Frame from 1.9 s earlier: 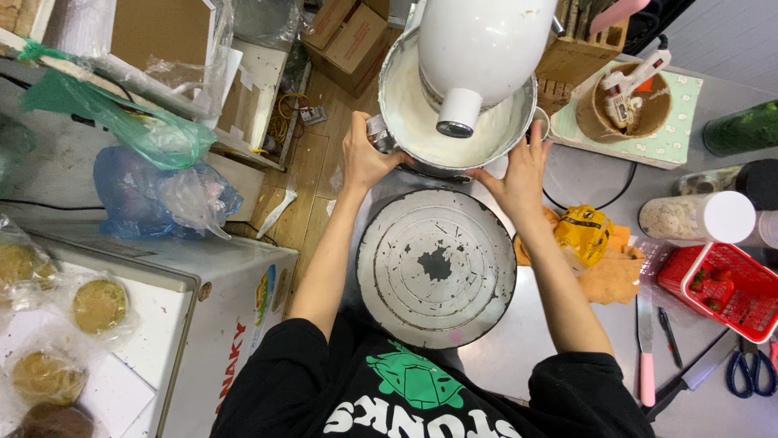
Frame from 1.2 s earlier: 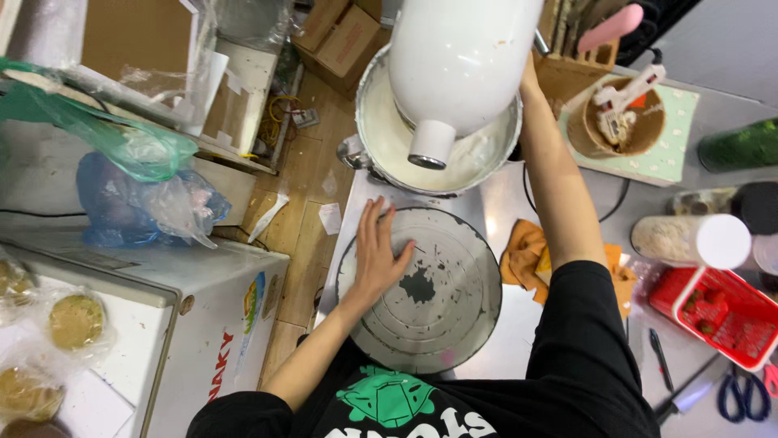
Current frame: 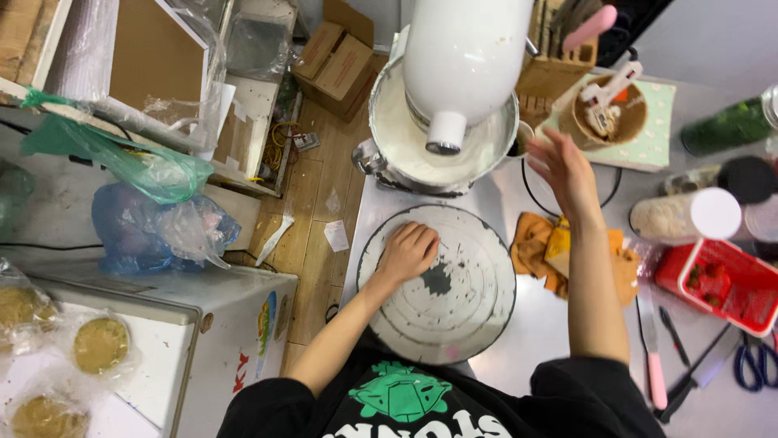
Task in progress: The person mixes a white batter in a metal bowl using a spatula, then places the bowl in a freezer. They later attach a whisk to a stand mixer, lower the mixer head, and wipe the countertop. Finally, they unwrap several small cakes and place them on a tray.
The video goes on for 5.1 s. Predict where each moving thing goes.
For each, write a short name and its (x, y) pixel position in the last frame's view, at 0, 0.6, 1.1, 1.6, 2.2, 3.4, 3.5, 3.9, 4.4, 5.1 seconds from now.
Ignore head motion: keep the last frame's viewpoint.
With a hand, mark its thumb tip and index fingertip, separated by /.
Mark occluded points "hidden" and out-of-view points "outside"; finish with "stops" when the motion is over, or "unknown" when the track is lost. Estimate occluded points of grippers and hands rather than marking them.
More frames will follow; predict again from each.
yellow packet: (559, 246) (559, 246) (611, 199) (585, 199) stops
small orange wiping cloth: (530, 247) (530, 247) (530, 247) (527, 240) (513, 366) (332, 349) (338, 358) (513, 398) (542, 342) (532, 373)
left hand: (437, 241)/(432, 240) (423, 348)/(424, 342) (386, 356)/(388, 347) (406, 354)/(410, 345) (397, 352)/(402, 342) (308, 425)/(313, 418) (312, 422)/(317, 416) (347, 415)/(353, 408) (413, 407)/(419, 401) (388, 399)/(394, 393)
right hand: (567, 143)/(544, 132) (549, 296)/(569, 290) (585, 199)/(625, 195) (510, 251)/(542, 228) (505, 360)/(533, 350) (330, 348)/(322, 326) (341, 360)/(329, 340) (505, 407)/(531, 396) (531, 341)/(548, 328) (511, 365)/(538, 356)

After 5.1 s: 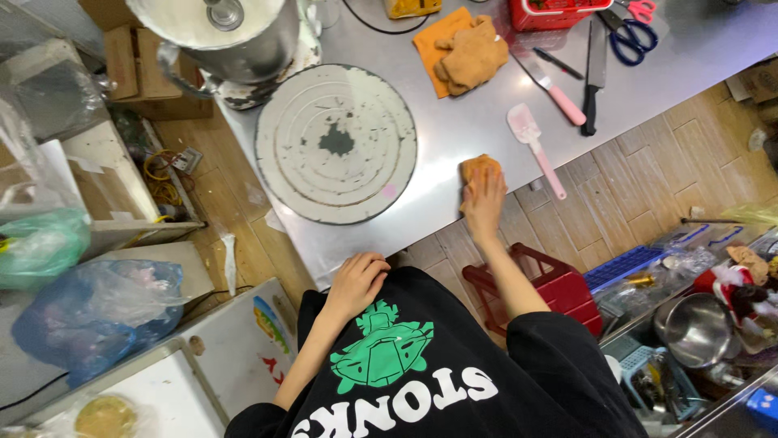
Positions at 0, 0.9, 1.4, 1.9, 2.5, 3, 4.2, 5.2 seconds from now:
small orange wiping cloth: (479, 174) (249, 167) (343, 264) (453, 196) (430, 121) (427, 133) stops
left hand: (383, 276)/(383, 268) (298, 320)/(295, 312) (323, 303)/(323, 296) (381, 245)/(384, 237) (362, 243)/(361, 232) (302, 243)/(300, 227) (348, 164)/(329, 130) (352, 170)/(327, 135)
right hand: (464, 185)/(477, 161) (259, 187)/(230, 154) (364, 280)/(339, 259) (453, 182)/(462, 179) (413, 163)/(419, 130) (440, 153)/(445, 140) outside outside

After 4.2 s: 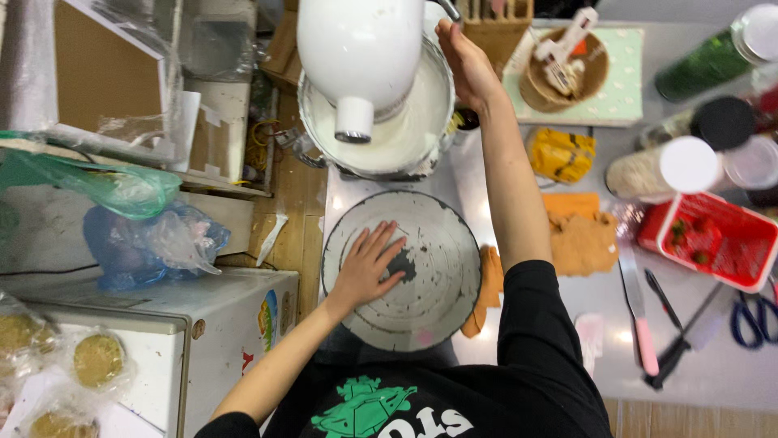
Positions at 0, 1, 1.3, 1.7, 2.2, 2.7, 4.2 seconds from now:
small orange wiping cloth: (486, 287) (486, 287) (486, 287) (486, 287) (504, 283) (475, 318) (477, 319)
left hand: (402, 273)/(403, 237) (403, 280)/(400, 241) (402, 277)/(399, 239) (407, 265)/(404, 234) (341, 359)/(346, 349) (285, 396)/(289, 383) (376, 377)/(381, 362)
right hand: (447, 10)/(428, 1) outside outside (506, 230)/(510, 222) (482, 270)/(486, 259) (458, 354)/(481, 347) (493, 283)/(505, 275)

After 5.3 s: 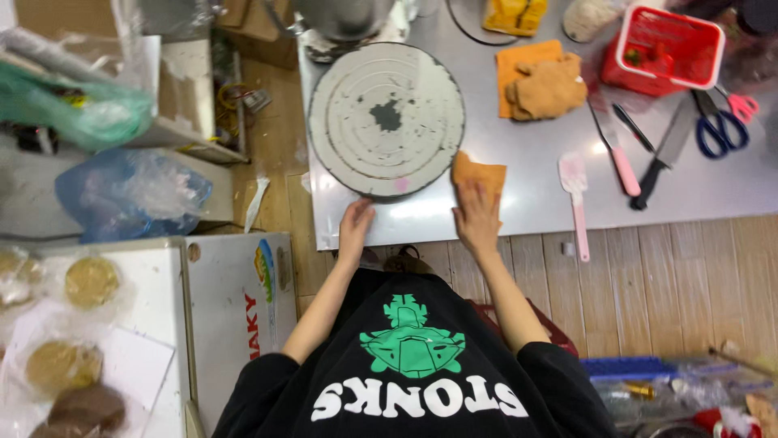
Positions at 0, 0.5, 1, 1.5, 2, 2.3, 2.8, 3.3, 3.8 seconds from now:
small orange wiping cloth: (479, 180) (491, 159) (490, 179) (490, 179) hidden hidden hidden hidden hidden
left hand: (375, 207)/(372, 196) (368, 194)/(377, 193) (346, 225)/(352, 219) (237, 348)/(233, 339) outside (188, 436)/outside (234, 423)/outside (208, 366)/(202, 431) (181, 371)/outside
right hand: (450, 204)/(461, 176) (464, 177)/(475, 149) (403, 258)/(386, 244) (289, 301)/(271, 298) (229, 342)/(193, 341) (226, 326)/(191, 319) (200, 321)/(193, 320) outside outside

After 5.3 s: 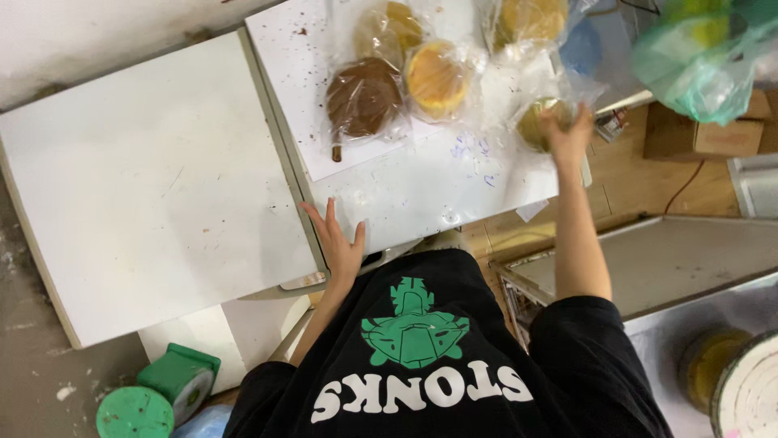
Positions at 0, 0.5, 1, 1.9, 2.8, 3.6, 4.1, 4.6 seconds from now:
small wrapped yellow-green cake: (543, 124) (535, 40) stops
large wrapped yellow-green cake: (530, 17) (530, 17) outside outside stops
bagged chocolate cake: (363, 97) (363, 97) (363, 97) (363, 97) (364, 96) (384, 152) (412, 192) (410, 191)
left hand: (364, 222)/(330, 197) (397, 217)/(373, 186) (413, 212)/(394, 189) (519, 117)/(498, 85) (390, 114)/(330, 66) (334, 167)/(341, 141) (361, 189)/(349, 178) (351, 141)/(339, 151)
right hand: (534, 105)/(583, 83) (541, 72)/(559, 59) outside (556, 160)/(553, 151) (435, 207)/(425, 200) (416, 161)/(422, 129) (450, 180)/(462, 159) (429, 240)/(429, 238)

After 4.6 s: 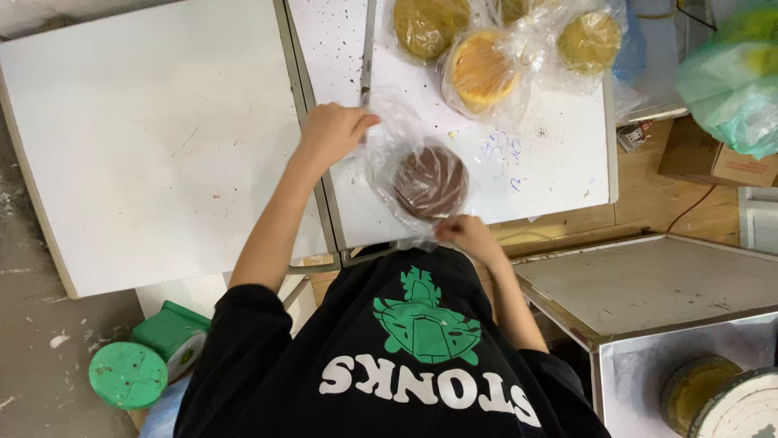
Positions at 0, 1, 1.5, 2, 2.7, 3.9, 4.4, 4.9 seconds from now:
large wrapped yellow-green cake: (430, 22) (430, 22) (430, 22) (430, 22) (430, 22) outside (414, 169) (448, 204)
bagged chocolate cake: (430, 181) (450, 177) (423, 151) (458, 159) (578, 179) (564, 149) stops
round chocolate cake layer: hidden hidden (406, 140) (380, 181) (397, 95) (408, 89) stops
left hand: (378, 123)/(363, 130) (451, 215)/(465, 162) (419, 166)/(400, 118) (390, 192)/(371, 152) (396, 82)/(375, 80) outside (347, 171)/(359, 105) (314, 155)/(310, 155)
right hand: (440, 233)/(440, 231) (510, 171)/(495, 174) (470, 180)/(490, 141) (465, 167)/(497, 133) (607, 207)/(627, 215) (601, 150)/(636, 134) (435, 181)/(435, 152) (469, 209)/(474, 182)

